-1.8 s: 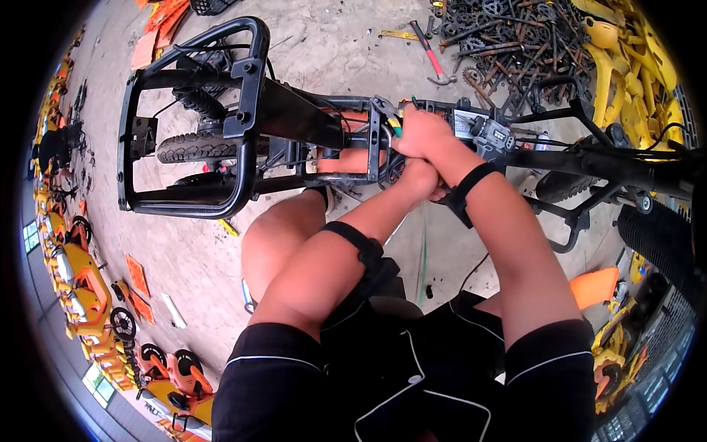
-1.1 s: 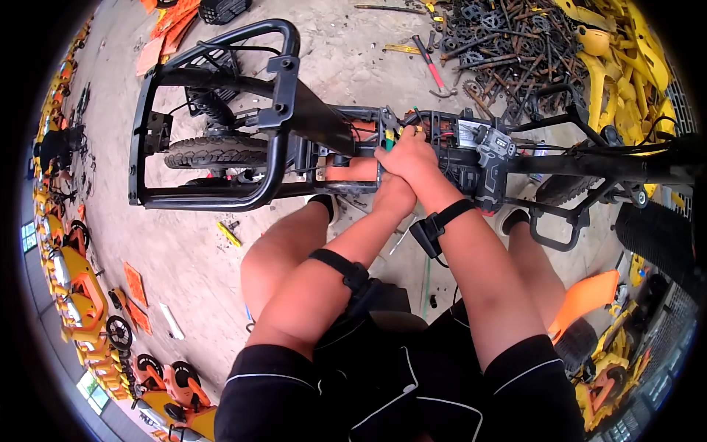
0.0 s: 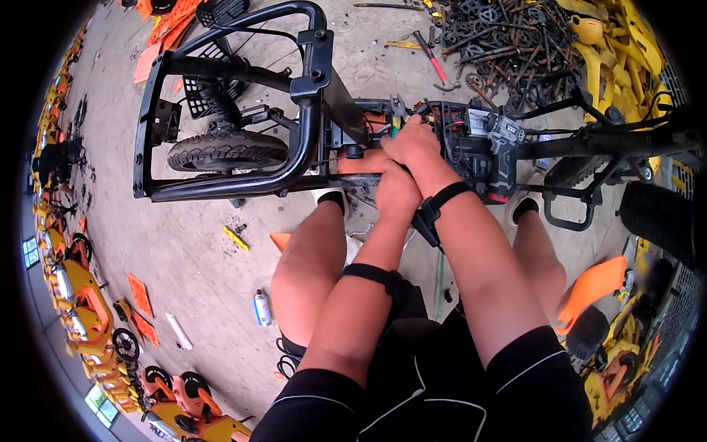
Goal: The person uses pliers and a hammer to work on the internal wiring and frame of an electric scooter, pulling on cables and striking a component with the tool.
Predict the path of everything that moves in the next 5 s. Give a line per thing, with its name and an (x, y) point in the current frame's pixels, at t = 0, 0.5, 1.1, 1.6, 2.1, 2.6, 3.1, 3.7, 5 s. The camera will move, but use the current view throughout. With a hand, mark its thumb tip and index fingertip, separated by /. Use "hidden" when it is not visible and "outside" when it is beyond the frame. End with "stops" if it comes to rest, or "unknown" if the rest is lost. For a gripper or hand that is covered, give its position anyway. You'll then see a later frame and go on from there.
left hand: (415, 168)/(393, 170) (411, 167)/(393, 172) (407, 169)/(382, 170) (406, 168)/(386, 172) (409, 169)/(389, 171) (416, 169)/(396, 171) (431, 161)/(414, 165) (422, 166)/(402, 166) (417, 173)/(391, 170)
right hand: (386, 141)/(418, 125) (383, 144)/(416, 126) (383, 142)/(414, 128) (390, 142)/(414, 129) (388, 140)/(414, 129) (391, 139)/(417, 128) (405, 137)/(425, 124) (392, 142)/(422, 127) (383, 145)/(419, 129)

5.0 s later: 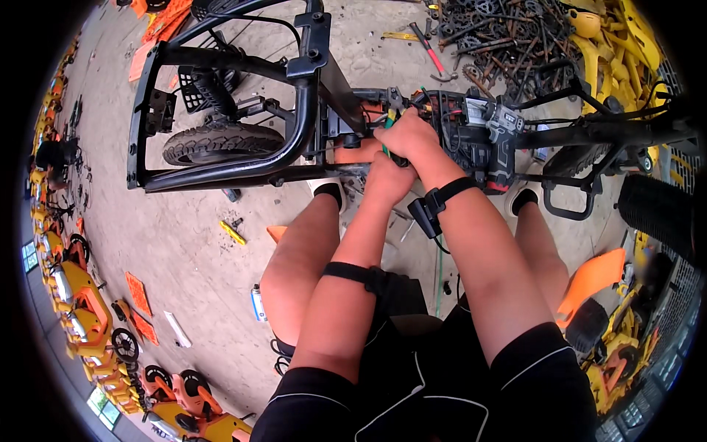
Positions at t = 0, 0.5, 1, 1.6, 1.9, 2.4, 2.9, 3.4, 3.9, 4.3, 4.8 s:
green and yellow pliers: (391, 119) (395, 115) (395, 117) (396, 136) (392, 136) (396, 132) (395, 122) (399, 115) (404, 115) (415, 112) (393, 116)
left hand: (415, 162)/(388, 160) (410, 157)/(414, 154) (394, 143)/(415, 145) (379, 132)/(421, 140) (378, 129)/(427, 135) (381, 128)/(431, 137) (379, 125)/(430, 133) (385, 130)/(432, 135) (395, 131)/(443, 128) (409, 132)/(449, 119) (376, 127)/(415, 128)
right hand: (380, 134)/(417, 119) (385, 136)/(415, 116) (386, 136)/(414, 116) (387, 129)/(418, 114) (383, 130)/(415, 114) (387, 131)/(419, 116) (384, 132)/(417, 118) (388, 132)/(421, 118) (399, 132)/(425, 112) (417, 133)/(432, 101) (378, 130)/(417, 115)

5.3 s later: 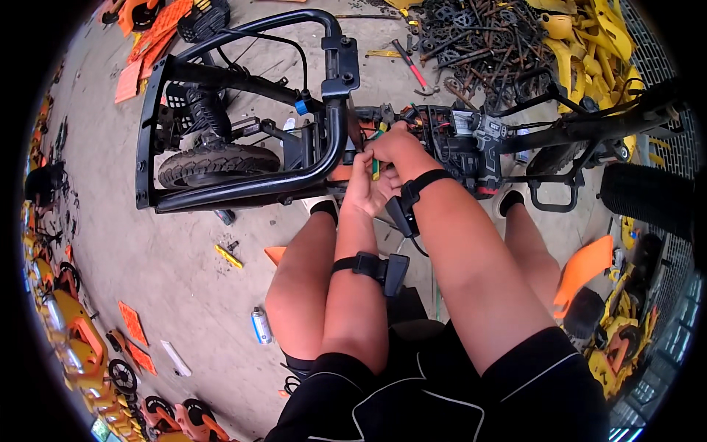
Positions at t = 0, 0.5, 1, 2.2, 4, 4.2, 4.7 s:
green and yellow pliers: (381, 131) (385, 131) (386, 132) (389, 131) (445, 112) (495, 157) (506, 272)
left hand: (374, 152)/(396, 148) (394, 169)/(407, 160) (396, 178)/(410, 162) (404, 177)/(417, 161) (465, 149)/(472, 143) (498, 208)/(491, 198) (433, 314)/(432, 270)
right hand: (369, 149)/(401, 135) (370, 152)/(403, 137) (374, 150)/(408, 134) (381, 152)/(411, 135) (432, 124)/(451, 112) (478, 159)/(482, 156) (501, 285)/(484, 257)

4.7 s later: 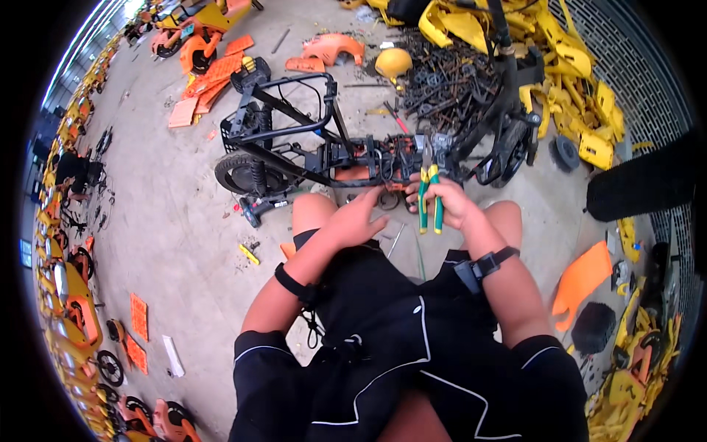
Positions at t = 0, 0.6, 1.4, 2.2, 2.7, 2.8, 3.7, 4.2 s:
green and yellow pliers: (430, 186) (395, 227) (398, 229) (388, 239) (387, 238) (385, 234) (390, 243) (400, 238)
left hand: (385, 219)/(381, 187) (368, 215)/(369, 202) (370, 226)/(372, 213) (367, 236)/(366, 222) (350, 212)/(349, 197) (307, 211)/(307, 198) unknown
right hand: (427, 192)/(413, 178) (396, 225)/(390, 222) (393, 225)/(390, 224) (376, 227)/(376, 230) (375, 226)/(376, 230) (375, 227)/(376, 231) (383, 228)/(383, 233) (392, 225)/(393, 229)

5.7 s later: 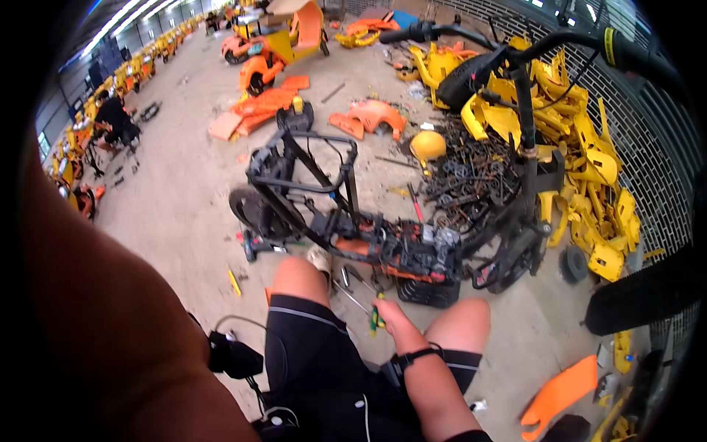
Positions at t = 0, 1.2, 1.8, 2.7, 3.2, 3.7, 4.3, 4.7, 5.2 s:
green and yellow pliers: (377, 315) (413, 285) (396, 282) (392, 293) (381, 295) stops
right hand: (372, 304)/(371, 309) (414, 283)/(410, 278) (397, 278)/(395, 277) (389, 287)/(389, 289) (376, 288)/(379, 292) (376, 278)/(372, 285) (375, 281)/(379, 283) stops

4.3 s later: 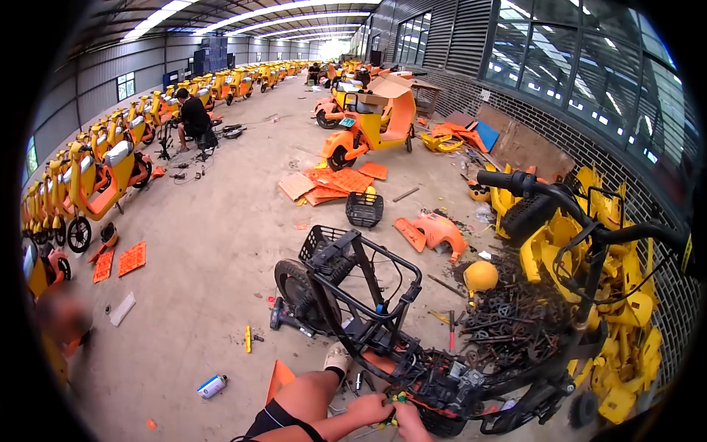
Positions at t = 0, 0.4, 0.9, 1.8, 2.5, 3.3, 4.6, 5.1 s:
green and yellow pliers: (393, 409) (393, 408) (390, 410) (414, 397) (410, 399) (411, 396) (406, 387) (427, 394)
left hand: (391, 405)/(381, 408) (387, 402)/(378, 405) (383, 401)/(374, 404) (314, 338)/(341, 340) (330, 348)/(345, 345) (343, 357)/(354, 354) (394, 366)/(401, 337) (369, 388)/(370, 361)
right hand: (390, 401)/(392, 402) (391, 404)/(394, 405) (388, 404)/(388, 404) (416, 398)/(413, 391) (414, 397)/(413, 393) (414, 396)/(415, 393) (402, 396)/(409, 377) (419, 395)/(424, 388)

